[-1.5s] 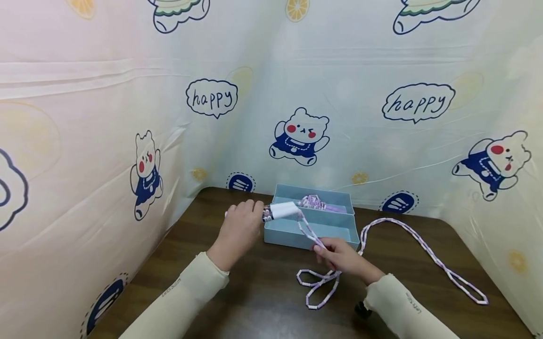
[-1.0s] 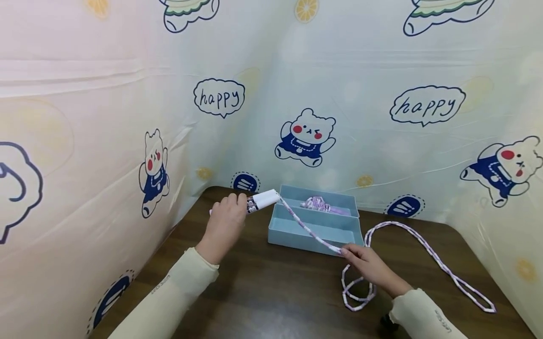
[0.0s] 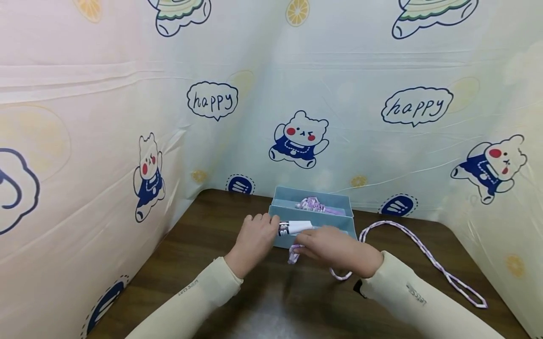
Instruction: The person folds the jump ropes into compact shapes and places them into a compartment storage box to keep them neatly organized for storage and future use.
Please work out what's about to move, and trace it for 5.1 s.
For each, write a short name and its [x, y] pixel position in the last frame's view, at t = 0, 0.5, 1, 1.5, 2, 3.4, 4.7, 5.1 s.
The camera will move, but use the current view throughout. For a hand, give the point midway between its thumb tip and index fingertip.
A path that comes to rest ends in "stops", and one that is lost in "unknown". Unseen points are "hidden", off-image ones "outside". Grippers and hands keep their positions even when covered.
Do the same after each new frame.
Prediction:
purple and white beaded jump rope: [294, 227] [288, 235] [288, 237] [294, 230] [293, 234] [305, 245] [298, 229] [294, 225]
left hand: [265, 228] [272, 246] [278, 252] [273, 229] [277, 230] [293, 233] [280, 215] [275, 211]
right hand: [288, 253] [285, 238] [281, 239] [279, 250] [287, 249] [298, 232] [282, 264] [286, 286]

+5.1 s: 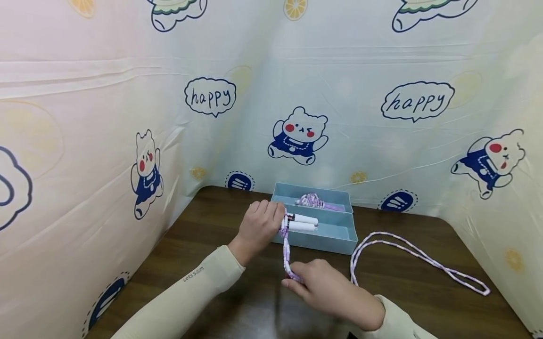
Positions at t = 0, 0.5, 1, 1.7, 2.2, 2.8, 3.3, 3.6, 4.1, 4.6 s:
purple and white beaded jump rope: [291, 222] [294, 233] [296, 241] [296, 239] [294, 231] [286, 220] [285, 219] [286, 223] [289, 234] [292, 239]
left hand: [273, 208] [277, 218] [282, 226] [283, 223] [276, 219] [267, 212] [265, 211] [265, 214] [270, 222] [274, 224]
right hand: [282, 284] [293, 253] [297, 225] [290, 227] unknown

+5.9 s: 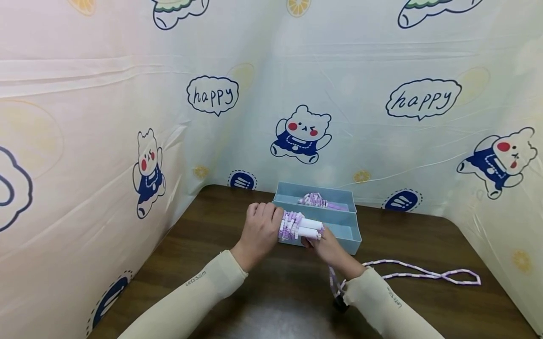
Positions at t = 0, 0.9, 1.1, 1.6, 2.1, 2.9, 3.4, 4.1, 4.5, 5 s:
purple and white beaded jump rope: [293, 226] [285, 216] [285, 212] [287, 211] [285, 211] [292, 228] [296, 235] [298, 233] [296, 227] [287, 215]
left hand: [274, 217] [266, 208] [264, 206] [265, 203] [263, 202] [271, 217] [275, 223] [277, 221] [274, 218] [265, 210]
right hand: [293, 232] [279, 259] [280, 261] [291, 260] [291, 257] [302, 226] [307, 216] [306, 215] [301, 227] [287, 240]

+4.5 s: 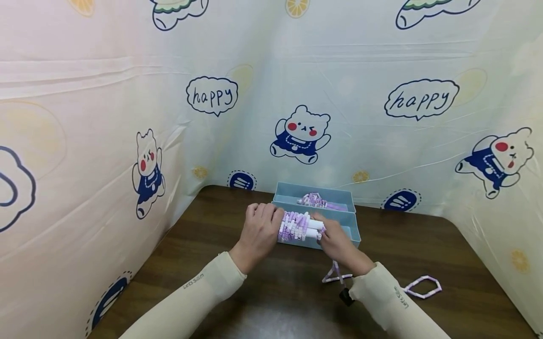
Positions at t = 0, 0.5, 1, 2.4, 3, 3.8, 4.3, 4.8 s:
purple and white beaded jump rope: [295, 226] [287, 214] [286, 212] [285, 215] [290, 225] [298, 236] [299, 233] [300, 230]
left hand: [274, 217] [265, 209] [263, 206] [260, 209] [265, 214] [274, 221] [276, 219] [278, 217]
right hand: [301, 226] [287, 238] [284, 246] [296, 248] [306, 222] [319, 205] [315, 214] [298, 228]

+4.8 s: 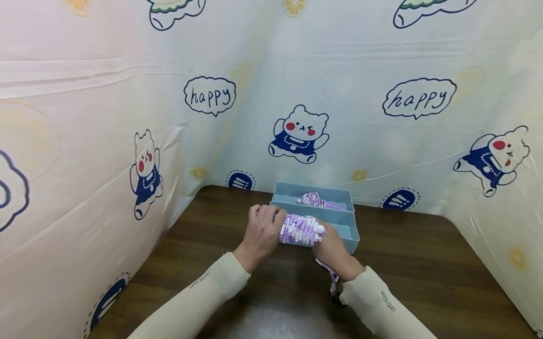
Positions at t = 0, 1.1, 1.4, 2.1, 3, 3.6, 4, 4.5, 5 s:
purple and white beaded jump rope: [298, 230] [294, 217] [294, 218] [292, 215] [291, 235] [304, 237] stops
left hand: [276, 217] [270, 210] [269, 210] [265, 207] [275, 220] [281, 223] stops
right hand: [296, 228] [278, 255] [274, 258] [272, 275] [287, 233] [298, 218] [297, 218] [297, 218] [288, 233]

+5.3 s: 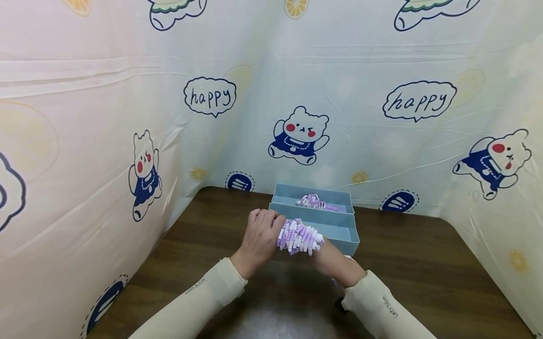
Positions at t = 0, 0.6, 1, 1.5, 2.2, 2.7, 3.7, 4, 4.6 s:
purple and white beaded jump rope: [298, 237] [295, 230] [291, 225] [284, 220] [283, 220] [290, 230] [299, 258] [300, 264] [299, 260]
left hand: [277, 225] [273, 221] [267, 216] [259, 212] [257, 213] [265, 222] [277, 237] stops
right hand: [286, 242] [278, 255] [279, 259] [287, 261] [283, 258] [288, 247] [295, 226] [298, 223] [306, 222]

